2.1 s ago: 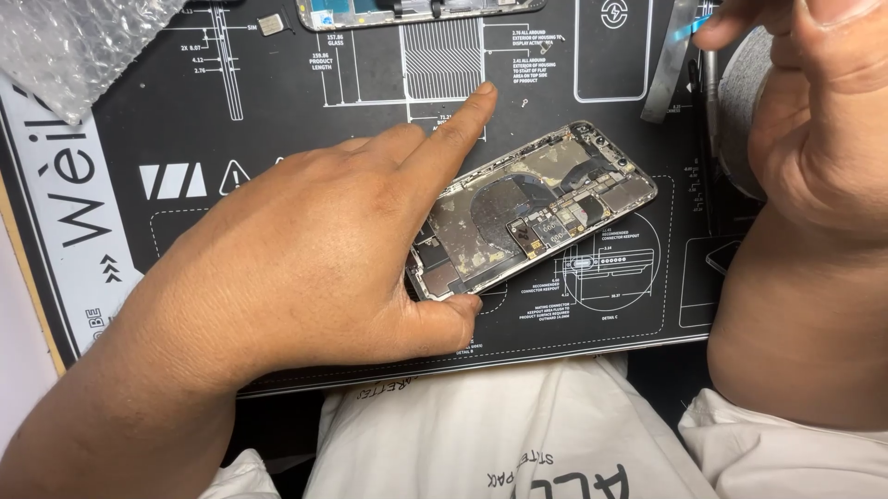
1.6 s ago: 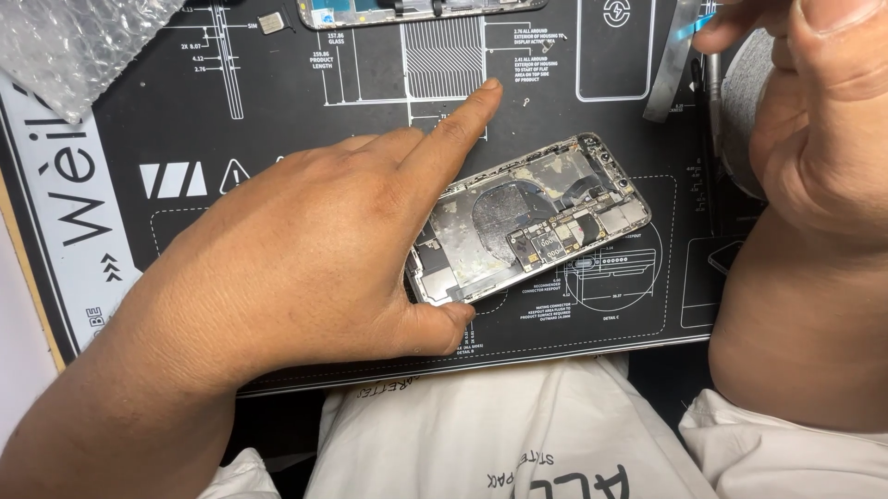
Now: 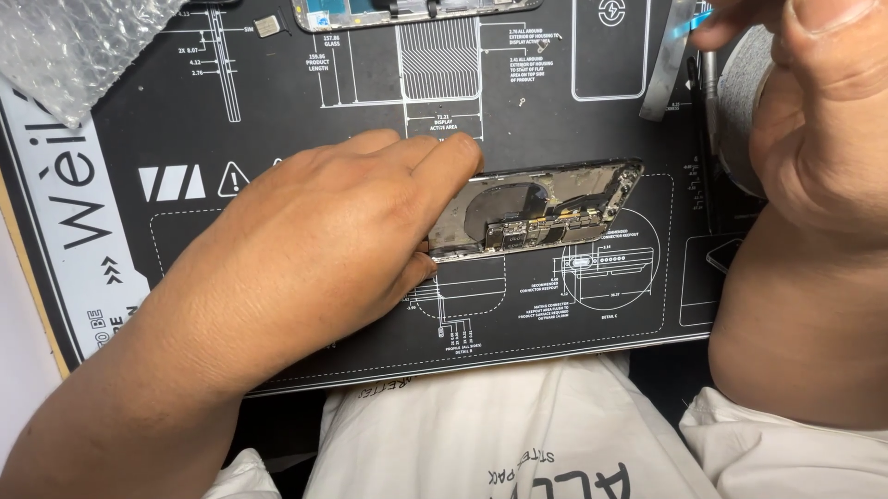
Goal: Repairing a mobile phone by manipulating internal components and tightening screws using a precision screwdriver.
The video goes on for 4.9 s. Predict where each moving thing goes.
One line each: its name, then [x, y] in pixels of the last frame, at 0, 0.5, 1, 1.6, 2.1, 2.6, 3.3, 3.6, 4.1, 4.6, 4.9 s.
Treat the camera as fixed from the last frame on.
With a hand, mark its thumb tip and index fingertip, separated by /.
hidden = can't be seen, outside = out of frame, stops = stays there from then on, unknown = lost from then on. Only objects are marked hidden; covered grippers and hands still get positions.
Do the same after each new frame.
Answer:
opened phone chassis: [511, 212] [508, 214] [502, 200] [493, 202] [489, 203] [492, 202] [491, 204] [491, 203] [493, 224] [523, 219] [517, 249]
red-capped precision screwdriver: hidden hidden hidden [721, 250] [681, 237] [646, 267] [619, 289] [618, 289] [831, 213] [736, 145] [733, 139]
left hand: [409, 263]/[422, 215] [392, 250]/[423, 216] [401, 242]/[460, 129] [410, 255]/[450, 150] [410, 258]/[446, 155] [408, 254]/[448, 156] [411, 255]/[449, 156] [415, 258]/[453, 151] [441, 264]/[442, 181] [535, 269]/[517, 174] [513, 222]/[518, 205]

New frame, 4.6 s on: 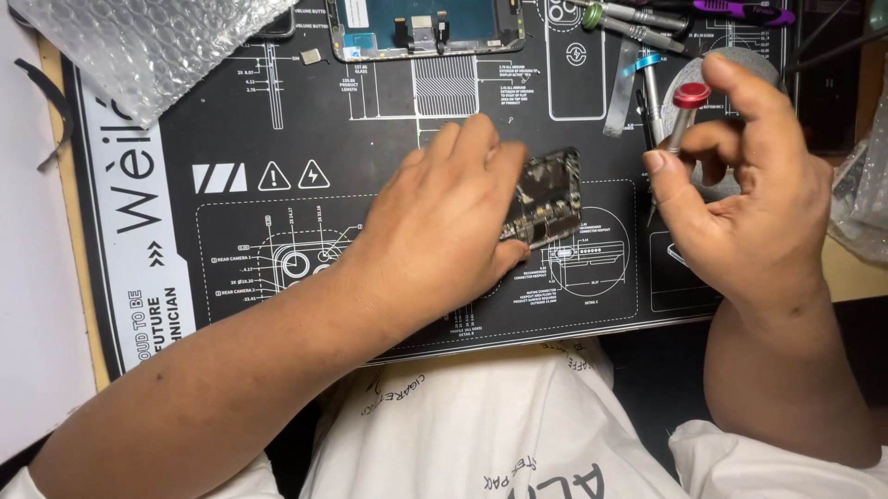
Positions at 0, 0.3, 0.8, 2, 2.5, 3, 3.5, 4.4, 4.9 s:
opened phone chassis: [513, 208] [512, 219] [428, 146] [368, 194] [380, 192] [381, 190] [380, 195] [402, 242] [403, 243]
red-capped precision screwdriver: [674, 141] [673, 137] [710, 124] [606, 155] [611, 162] [611, 163] [609, 163] [622, 160] [622, 160]
blue-capped precision screwdriver: [652, 107] [652, 107] [652, 107] [652, 107] [652, 107] [652, 107] [652, 107] [648, 77] [558, 83]
left hand: [525, 252]/[508, 169] [508, 196]/[511, 185] [414, 138]/[446, 33] [352, 36]/[273, 117] [348, 9]/[365, 92] [351, 10]/[370, 94] [363, 134]/[371, 114] [373, 191]/[361, 154] [371, 191]/[369, 150]
right hand: [658, 149]/[722, 66] [661, 145]/[708, 63] [690, 122]/[717, 51] [616, 149]/[618, 124] [615, 152]/[619, 139] [614, 152]/[614, 139] [632, 141]/[633, 132] [663, 82]/[674, 87] [534, 87]/[533, 73]

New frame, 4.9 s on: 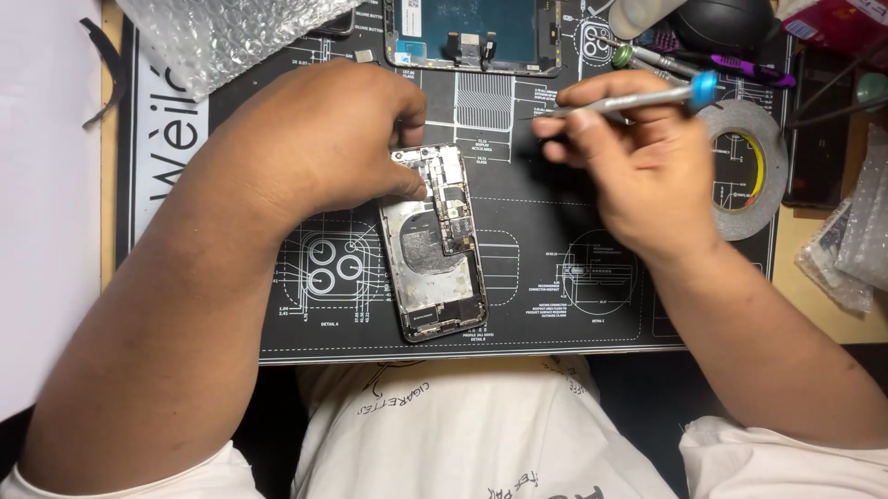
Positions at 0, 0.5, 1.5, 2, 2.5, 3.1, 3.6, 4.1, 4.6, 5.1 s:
opened phone chassis: [431, 243] [431, 247] [432, 247] [432, 247] [432, 247] [432, 247] [432, 247] [432, 247] [432, 247] [440, 263]
blue-capped precision screwdriver: [624, 103] [571, 116] [565, 119] [593, 124] [605, 123] [603, 124] [608, 130] [612, 128] [578, 129] [539, 163]
left hand: [407, 189]/[409, 151] [403, 187]/[398, 153] [418, 143]/[398, 122] [474, 153]/[464, 125] [483, 135]/[484, 135] [488, 140]/[482, 137] [490, 133]/[489, 136] [490, 136]/[489, 134] [379, 141]/[383, 157] [409, 156]/[387, 181]
right hand: [575, 111]/[575, 99] [537, 123]/[541, 112] [529, 128]/[532, 115] [556, 135]/[564, 108] [566, 131]/[575, 108] [564, 134]/[573, 112] [569, 137]/[578, 117] [569, 135]/[580, 113] [537, 140]/[542, 119] [502, 176]/[503, 157]

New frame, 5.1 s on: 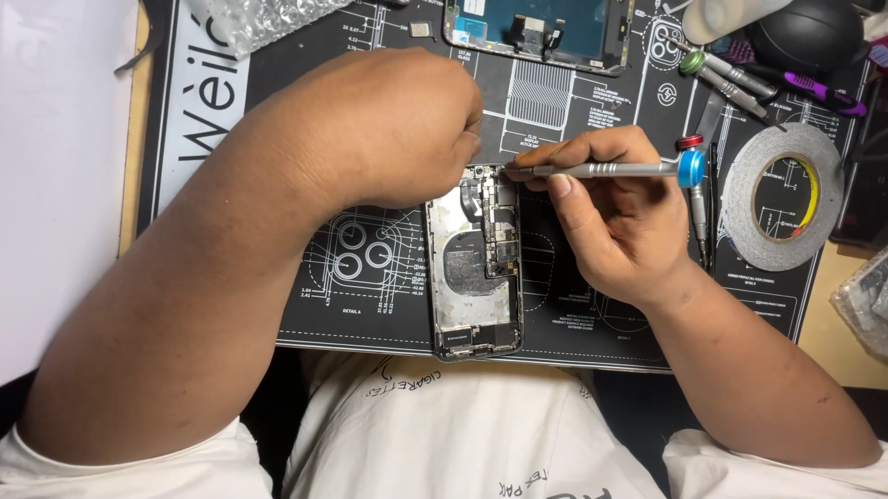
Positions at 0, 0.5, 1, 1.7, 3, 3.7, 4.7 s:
blue-capped precision screwdriver: [599, 171] [594, 170] [585, 175] [576, 175] [535, 149] [544, 143] [544, 150]
left hand: [459, 147]/[432, 170] [433, 170]/[443, 174] [460, 166]/[449, 169] [445, 157]/[461, 171] [460, 159]/[445, 164] [452, 156]/[453, 169] [452, 157]/[451, 170]
right hand: [560, 180]/[563, 161] [557, 183]/[560, 163] [546, 187]/[550, 166] [535, 186]/[535, 163] [542, 166]/[560, 120] [560, 144]/[587, 96] [547, 159]/[584, 100]

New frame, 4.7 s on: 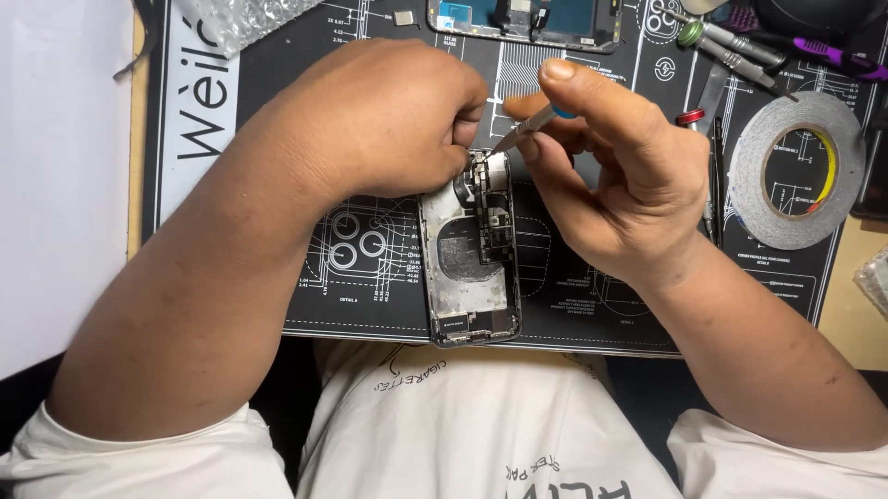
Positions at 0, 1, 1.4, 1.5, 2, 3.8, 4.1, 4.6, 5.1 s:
blue-capped precision screwdriver: [526, 129] [664, 61] [685, 53] [671, 46] [667, 41] [697, 57] [710, 61] [701, 117] [607, 191]
left hand: [440, 142]/[439, 156] [445, 140]/[449, 152] [445, 145]/[446, 151] [445, 143]/[443, 150] outside/[441, 7] outside [401, 16]/[407, 4] outside outside
right hand: [531, 139]/[560, 74] [623, 84]/outside [701, 33]/[701, 12] [668, 63]/[665, 7] [638, 88]/[660, 0] [659, 57]/[678, 39] [668, 56]/[686, 47] [658, 145]/[677, 145] [604, 208]/[624, 199]

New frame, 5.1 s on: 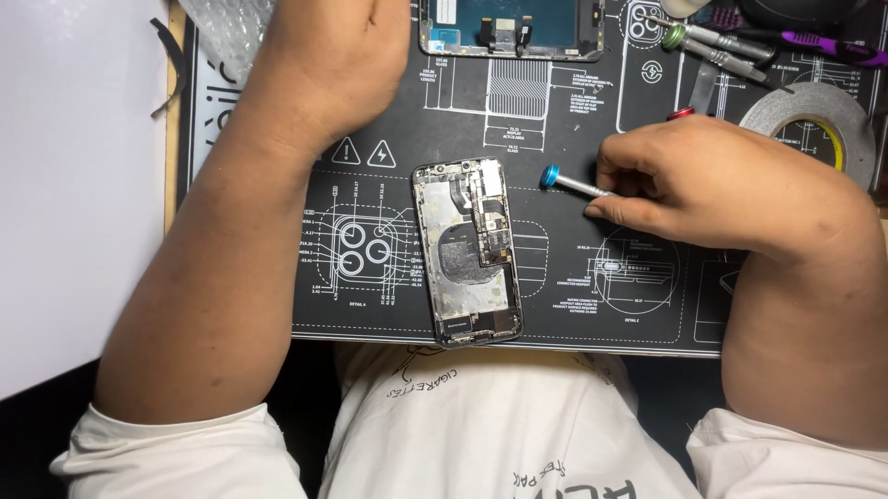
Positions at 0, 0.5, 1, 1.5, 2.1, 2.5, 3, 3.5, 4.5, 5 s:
small metal shield plate: hidden [551, 107] [554, 108] [552, 108] [538, 145] [546, 165] [561, 154] [583, 148] [570, 100] [569, 102]
left hand: outside/[359, 12] [543, 91]/[555, 41] [559, 91]/[572, 44] [555, 114]/[564, 39] [538, 145]/[545, 122] [539, 168]/[541, 174] [559, 158]/[549, 176] [572, 150]/[564, 159] [566, 102]/[563, 76] [567, 108]/[565, 67]
right hand: [599, 211]/[620, 201] [565, 114]/[578, 83] [564, 110]/[581, 97] [560, 109]/[578, 84] [539, 158]/[550, 156] [553, 162]/[557, 175] [566, 162]/[566, 163] [590, 150]/[589, 157] [580, 113]/[591, 97] [580, 108]/[589, 99]

